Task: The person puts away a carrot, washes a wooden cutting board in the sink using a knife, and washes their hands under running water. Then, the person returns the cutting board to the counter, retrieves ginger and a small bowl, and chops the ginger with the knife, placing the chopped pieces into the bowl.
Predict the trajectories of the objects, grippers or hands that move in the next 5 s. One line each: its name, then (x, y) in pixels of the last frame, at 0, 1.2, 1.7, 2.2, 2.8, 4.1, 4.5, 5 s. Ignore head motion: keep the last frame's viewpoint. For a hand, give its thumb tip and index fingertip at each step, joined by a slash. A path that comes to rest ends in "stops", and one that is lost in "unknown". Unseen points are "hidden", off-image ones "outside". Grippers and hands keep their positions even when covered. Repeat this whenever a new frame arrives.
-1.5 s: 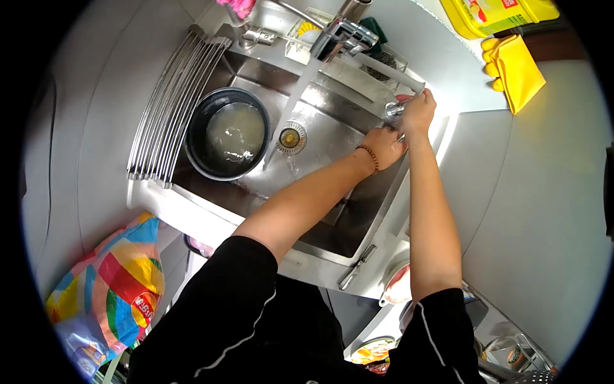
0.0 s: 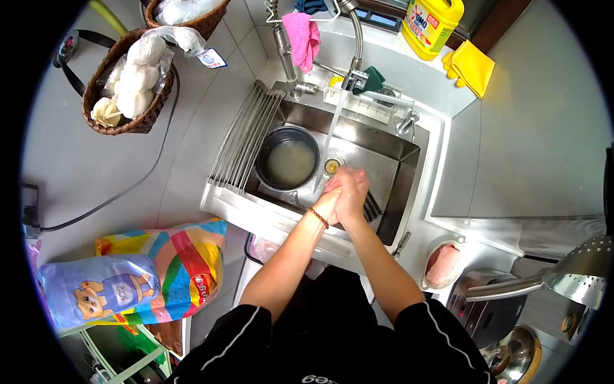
left hand: (353, 177)/(359, 172) (325, 168)/(340, 159) (341, 159)/(347, 167) (340, 194)/(330, 179) (326, 153)/(340, 158) (338, 116)/(344, 123) (344, 125)/(348, 123) (345, 149)/(343, 133)
right hand: (342, 168)/(340, 179) (328, 164)/(339, 153) (314, 182)/(338, 161) (302, 196)/(305, 193) (296, 206)/(320, 161) (325, 131)/(328, 127) (328, 132)/(328, 127) (313, 145)/(312, 137)

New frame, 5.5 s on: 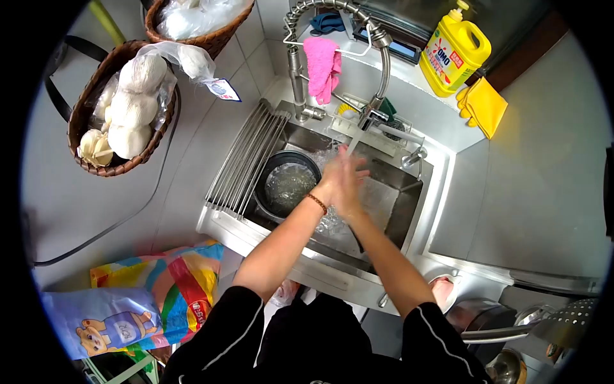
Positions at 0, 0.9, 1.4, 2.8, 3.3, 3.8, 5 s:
left hand: (352, 158)/(355, 156) (354, 162)/(354, 164) (347, 181)/(347, 165) (316, 169)/(307, 160) (290, 201)/(299, 211) (351, 249)/(347, 224) (223, 371)/(235, 375)
right hand: (331, 171)/(334, 153) (345, 155)/(342, 158) (324, 183)/(325, 169) (322, 125)/(318, 129) (303, 116)/(319, 107) (366, 198)/(362, 193) (338, 219)/(349, 210)

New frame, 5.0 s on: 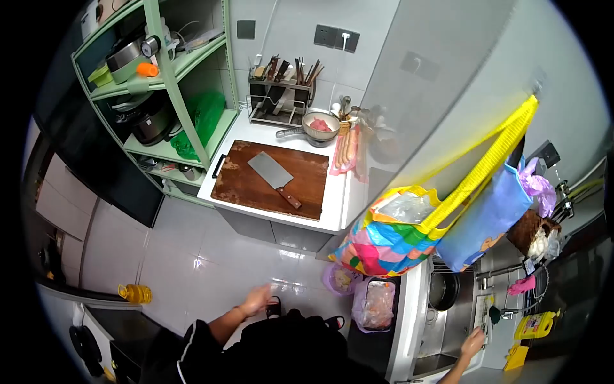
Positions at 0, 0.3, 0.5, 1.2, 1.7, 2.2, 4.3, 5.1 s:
handled strainer bowl of raw meat: (320, 126) (320, 126) (320, 126) (320, 126) (320, 126) (323, 128) (301, 111) (301, 111)
left hand: (266, 284)/(267, 299) (194, 309)/(199, 314) (209, 302)/(212, 305) (204, 229)/(209, 240) (208, 166)/(207, 179) (200, 168)/(200, 178) (197, 169)/(200, 178) (179, 192)/(187, 201)
right hand: (476, 327)/(479, 329) (447, 330)/(450, 330) (403, 314)/(403, 314) (299, 201)/(300, 201) (317, 138)/(317, 145) (326, 136)/(323, 139) (281, 171)/(287, 169) (204, 45)/(207, 40)

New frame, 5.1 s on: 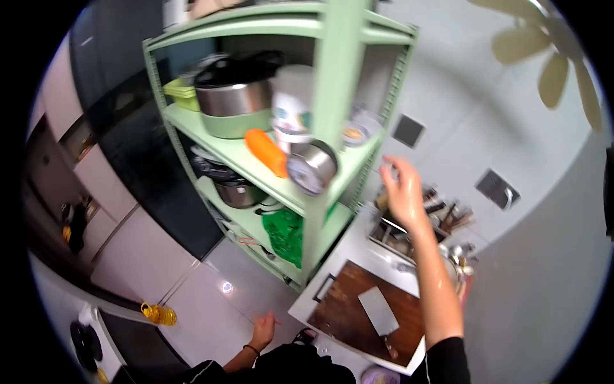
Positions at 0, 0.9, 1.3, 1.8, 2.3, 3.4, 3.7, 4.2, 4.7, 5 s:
steel cleaver with wooden handle: (380, 316) (380, 316) (380, 316) (380, 316) (380, 316) (380, 316) (380, 316) (379, 315) (393, 334) (388, 331)
yellow ginger piece: hidden hidden hidden hidden hidden (379, 311) (361, 328) stops
yellow ginger piece: hidden hidden hidden hidden hidden (359, 307) (331, 303) (355, 287) stops
left hand: (273, 313)/(279, 323) (284, 290)/(288, 293) (282, 294)/(286, 299) (277, 289)/(282, 295) (305, 293)/(308, 295) (365, 304)/(371, 300) (336, 299)/(339, 296) (359, 284)/(358, 279) (359, 326)/(365, 326) (360, 329)/(360, 325)
right hand: (383, 172)/(386, 161) (359, 123)/(365, 126) (349, 132)/(364, 130) (346, 132)/(355, 125) (377, 195)/(383, 186) (381, 317)/(383, 311) (364, 331)/(366, 330) (384, 348)/(395, 341) (385, 357)/(390, 354) (375, 359)/(382, 355)

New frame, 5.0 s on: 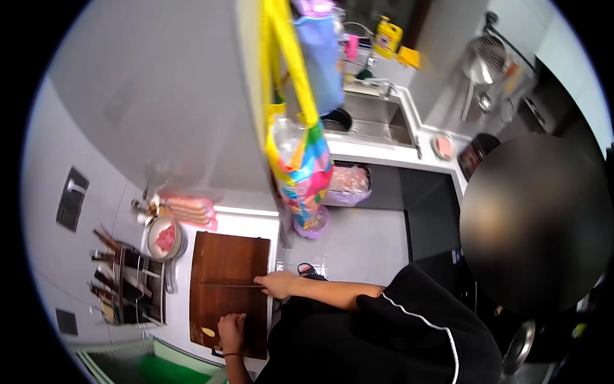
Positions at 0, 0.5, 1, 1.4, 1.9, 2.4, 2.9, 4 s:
steel cleaver with wooden handle: (233, 284) (233, 286) (231, 285) (230, 289) (228, 286) (225, 290) (222, 305) (223, 304)
yellow ginger piece: (237, 315) (231, 311) (233, 321) (231, 323) (229, 320) (229, 313) (227, 318) (224, 311)
left hand: (242, 317)/(239, 318) (235, 314)/(235, 311) (231, 322)/(232, 320) (232, 321)/(233, 325) (226, 321)/(226, 320) (229, 314)/(225, 311) (231, 324)/(229, 321) (233, 316)/(226, 313)
right hand: (264, 293)/(259, 285) (263, 297)/(260, 287) (260, 296)/(256, 286) (263, 290)/(254, 284) (260, 289)/(253, 281) (254, 293)/(251, 283) (252, 303)/(251, 298) (252, 301)/(253, 296)

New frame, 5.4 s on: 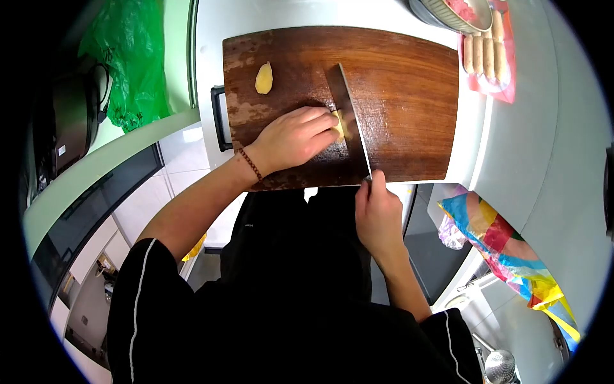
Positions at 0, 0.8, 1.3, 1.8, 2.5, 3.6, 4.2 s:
steel cleaver with wooden handle: (350, 125) (351, 131) (345, 129) (346, 147) (404, 139) (390, 174) (373, 153)
yellow ginger piece: (337, 126) (337, 127) (336, 133) (335, 131) (337, 132) (344, 128) (349, 126)
left hand: (328, 142)/(334, 134) (325, 143)/(331, 135) (325, 141)/(331, 134) (321, 141)/(330, 133) (310, 116)/(316, 111) (342, 141)/(345, 122) (343, 146)/(343, 139)
right hand: (361, 188)/(370, 191) (362, 193)/(370, 197) (355, 191)/(364, 195) (361, 207)/(368, 212) (412, 192)/(408, 184) (393, 222)/(394, 217) (383, 213)/(387, 216)

